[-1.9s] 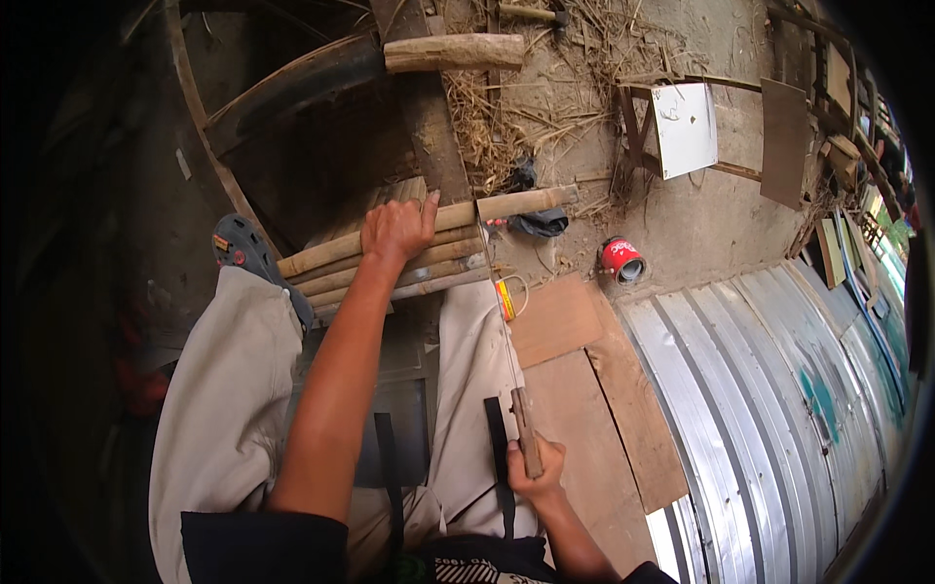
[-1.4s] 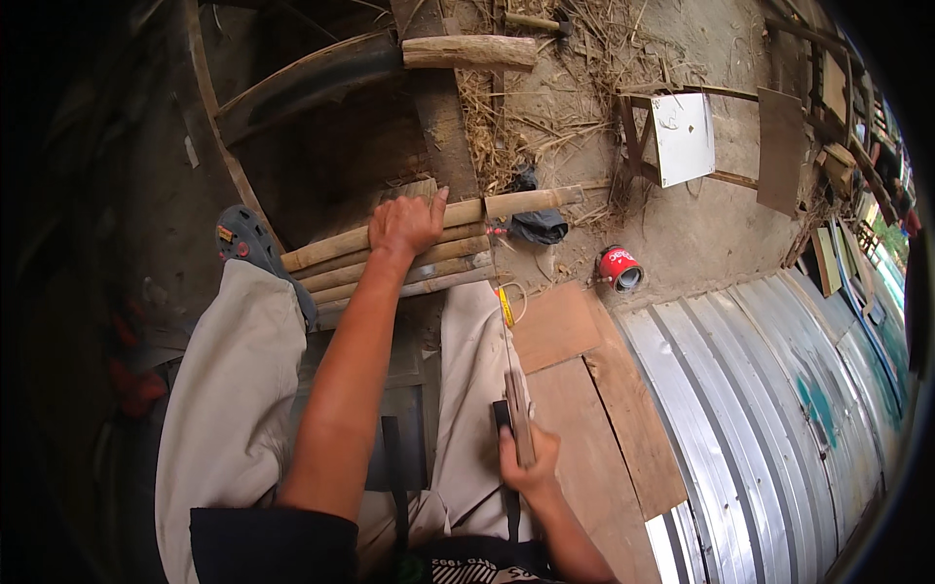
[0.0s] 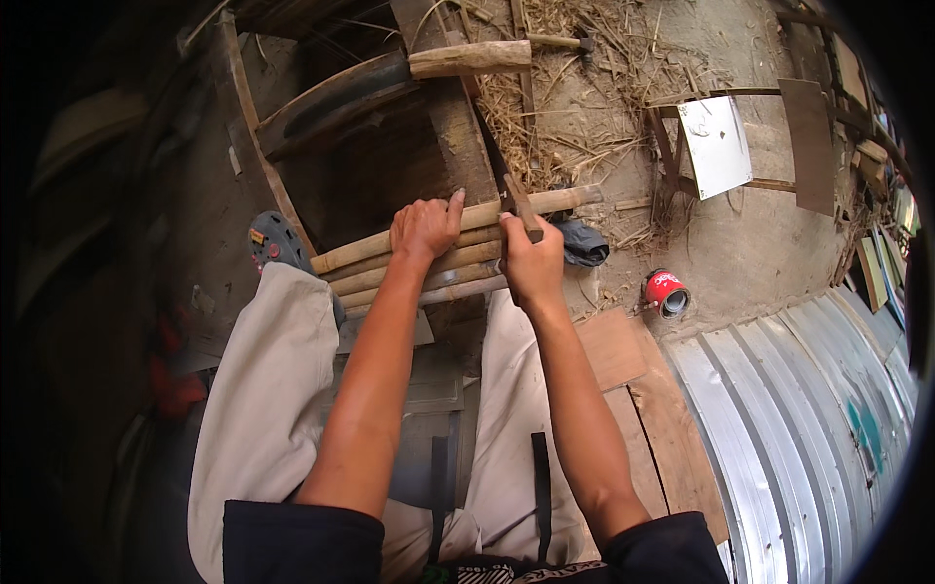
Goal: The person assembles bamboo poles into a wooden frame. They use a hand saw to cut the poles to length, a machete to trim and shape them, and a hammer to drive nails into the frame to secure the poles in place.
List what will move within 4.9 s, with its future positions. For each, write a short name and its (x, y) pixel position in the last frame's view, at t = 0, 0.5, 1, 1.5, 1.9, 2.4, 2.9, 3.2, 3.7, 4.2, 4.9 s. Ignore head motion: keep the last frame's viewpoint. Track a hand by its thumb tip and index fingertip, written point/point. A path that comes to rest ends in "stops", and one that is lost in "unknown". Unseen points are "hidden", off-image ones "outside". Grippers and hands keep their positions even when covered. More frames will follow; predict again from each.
hand saw with wooden handle: (500, 164) (546, 154) (529, 242) (515, 252) (522, 291) (526, 353) (529, 358) (516, 270) (523, 317) (528, 343) (513, 266)
left hand: (459, 193)/(443, 218) (479, 208)/(444, 221) (490, 231)/(442, 224) (495, 232)/(448, 228) (494, 240)/(447, 229) (491, 237)/(447, 234) (463, 214)/(448, 235) (463, 213)/(446, 239) (464, 217)/(450, 240) (460, 212)/(444, 236) (475, 231)/(447, 217)
right hand: (505, 219)/(497, 228) (548, 215)/(548, 232) (519, 311)/(526, 322) (514, 337)/(521, 350) (522, 387)/(528, 404) (516, 437)/(521, 445) (521, 420)/(526, 427) (510, 355)/(514, 361) (520, 397)/(521, 394) (520, 418)/(521, 403) (509, 319)/(512, 327)

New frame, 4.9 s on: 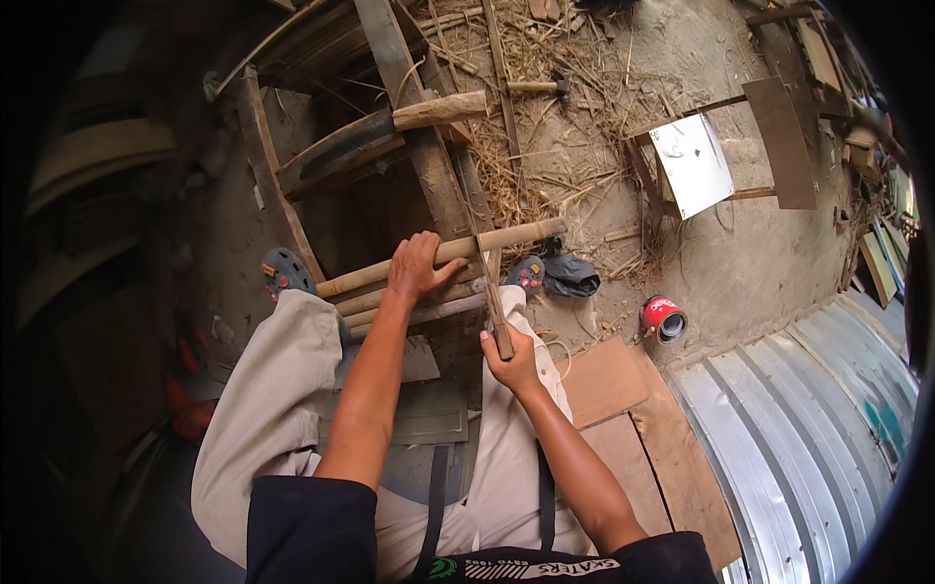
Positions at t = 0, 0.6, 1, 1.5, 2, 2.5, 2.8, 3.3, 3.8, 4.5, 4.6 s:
hand saw with wooden handle: (488, 285) (575, 403) (746, 358) (523, 535) outside outside outside outside outside outside outside
split bamboo strip: (444, 253) (463, 322) (382, 422) (256, 511) (229, 565) outside (215, 569) (213, 573) outside (261, 526) (265, 519)
left hand: (459, 259)/(435, 248) (509, 319)/(486, 306) (467, 424)/(442, 380) (330, 523)/(329, 533) outside outside outside outside outside (339, 548)/(334, 552) (342, 543)/(340, 547)
right hand: (485, 331)/(490, 339) (562, 456)/(567, 459) (614, 468)/(637, 467) (518, 558)/(522, 559) outside outside outside outside outside outside outside

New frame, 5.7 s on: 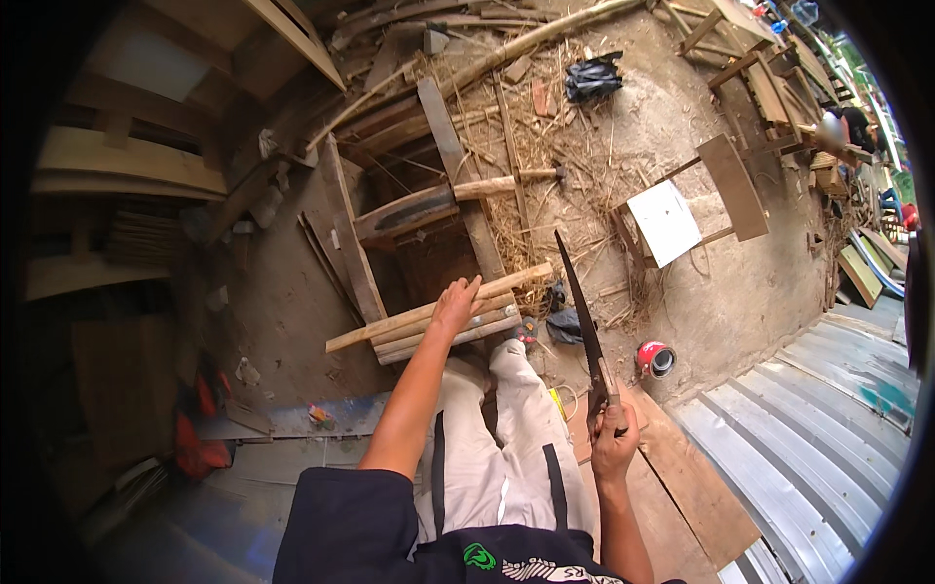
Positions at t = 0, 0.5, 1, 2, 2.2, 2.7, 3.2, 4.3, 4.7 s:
hand saw with wooden handle: (590, 343) (557, 347) (560, 337) (536, 335) (529, 329) (531, 324) (525, 326) (513, 317) (518, 315)
split bamboo strip: (441, 308) (458, 304) (470, 300) (477, 294) stops
left hand: (482, 304)/(478, 278) (492, 301)/(473, 287) (474, 311)/(466, 291) (495, 293)/(472, 298) (492, 280)/(474, 294) (484, 246)/(458, 252) (482, 247)/(473, 268) stops
right hand: (609, 406)/(601, 410) (572, 408)/(571, 412) (571, 400)/(570, 406) (542, 381)/(546, 388) (532, 383)/(539, 390) (546, 375)/(547, 394) (533, 380)/(540, 386) (520, 368)/(522, 372) (524, 361)/(527, 365)

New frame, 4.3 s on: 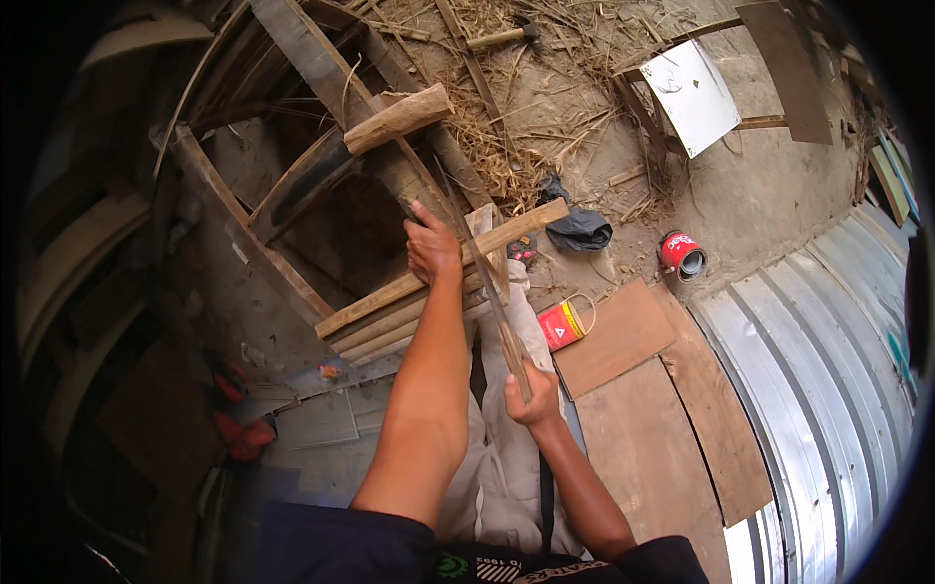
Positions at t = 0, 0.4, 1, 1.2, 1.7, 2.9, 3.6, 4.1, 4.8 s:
hand saw with wooden handle: (492, 299) (498, 302) (500, 284) (522, 338) (521, 332) (523, 347) (497, 280) (486, 265) (517, 343)
right hand: (512, 381)/(516, 380) (516, 379)/(520, 379) (513, 352)/(516, 351) (536, 414)/(537, 410) (536, 414)/(536, 403) (535, 421)/(535, 402) (515, 356)/(515, 356) (509, 352)/(513, 359) (526, 417)/(523, 401)

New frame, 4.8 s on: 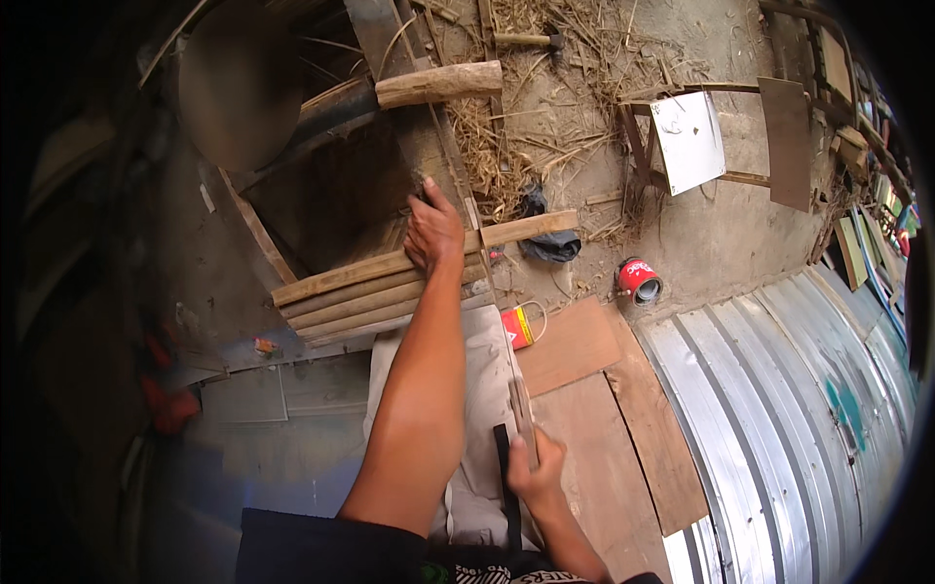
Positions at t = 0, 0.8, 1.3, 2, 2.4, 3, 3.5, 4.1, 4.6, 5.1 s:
hand saw with wooden handle: (508, 343) (490, 282) (501, 309) (573, 386) (570, 372) outside outside outside (784, 516) (825, 461)
split bamboo strip: (425, 253) (426, 254) (421, 256) (376, 261) (373, 283) (416, 569) outside (493, 576) (706, 526) (731, 510)
left hand: (430, 178)/(423, 202) (428, 182)/(421, 206) (428, 181)/(423, 206) (442, 193)/(415, 187) (411, 272)/(407, 260) outside/(478, 546) outside/(484, 567) outside/(534, 559) (742, 543)/(730, 512) (774, 527)/(761, 485)
right hand: (512, 419)/(508, 402) (493, 347)/(493, 348) (502, 364)/(498, 356) (559, 401)/(554, 409) (538, 423)/(528, 431) outside outside outside (730, 516)/(725, 507) (764, 468)/(761, 460)

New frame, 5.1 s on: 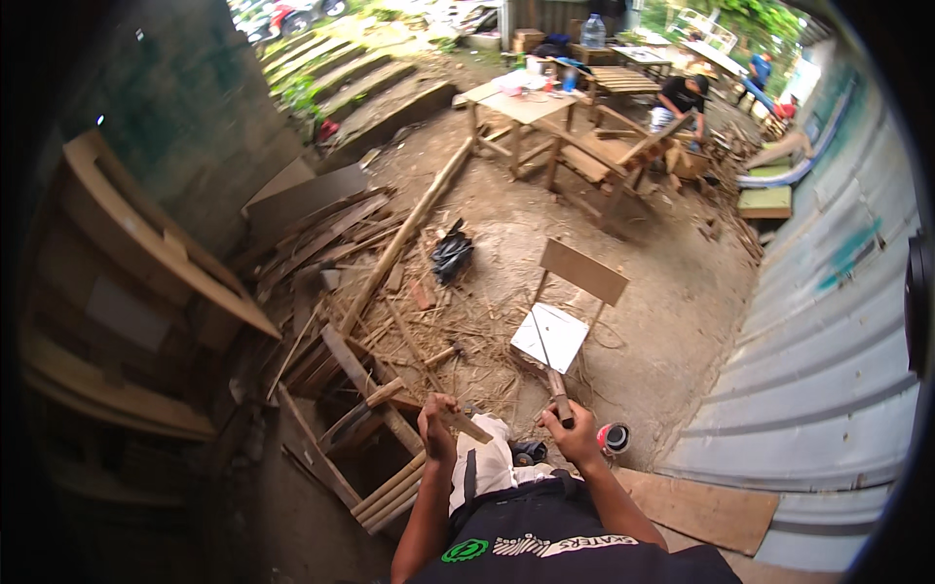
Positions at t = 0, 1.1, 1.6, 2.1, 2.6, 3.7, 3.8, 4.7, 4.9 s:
hand saw with wooden handle: (551, 368) (338, 333) (315, 380) (327, 382) stops
split bamboo strip: (462, 423) (376, 436) (414, 403) (445, 404) (448, 403) (455, 406) (459, 402) (470, 401) (488, 402)
machete with wooden handle: (364, 407) (364, 407) (364, 407) (364, 407) (366, 408) (465, 406) (472, 402) (487, 398) (433, 400)
left hand: (427, 399)/(449, 405) (344, 466)/(357, 451) (397, 450)/(404, 431) (440, 426)/(441, 409) (448, 405)/(440, 406) (463, 397)/(457, 403) (467, 394)/(459, 401) (477, 399)/(469, 405) (484, 394)/(484, 404)
right hand: (545, 414)/(547, 415) (383, 348)/(394, 350) (350, 373)/(346, 370) (370, 374)/(367, 372) (384, 404)/(366, 391) (456, 380)/(443, 382) (460, 380)/(447, 383) (462, 384)/(453, 389) (438, 383)/(432, 382)

